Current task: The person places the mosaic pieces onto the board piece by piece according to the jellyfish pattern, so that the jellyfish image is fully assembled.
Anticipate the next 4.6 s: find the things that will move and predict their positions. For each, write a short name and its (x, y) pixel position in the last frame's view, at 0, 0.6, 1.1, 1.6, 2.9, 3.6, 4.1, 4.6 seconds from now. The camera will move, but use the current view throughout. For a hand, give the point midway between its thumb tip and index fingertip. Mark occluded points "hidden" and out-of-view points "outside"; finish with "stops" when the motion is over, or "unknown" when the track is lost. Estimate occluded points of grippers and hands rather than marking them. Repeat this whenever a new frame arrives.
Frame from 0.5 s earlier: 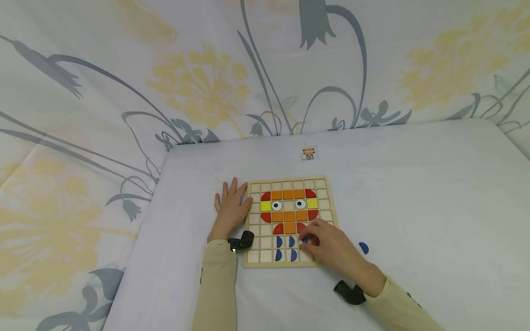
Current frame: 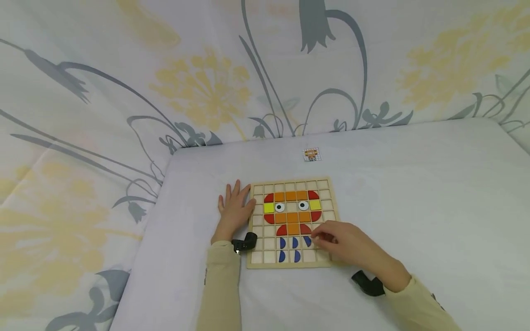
blue semicircle mosaic piece: (367, 248) (367, 248) (367, 248) (365, 251) (327, 249) (310, 255) stops
right hand: (315, 240) (359, 235) (371, 245) (364, 251) (326, 248) (310, 249) (308, 252) (307, 256)

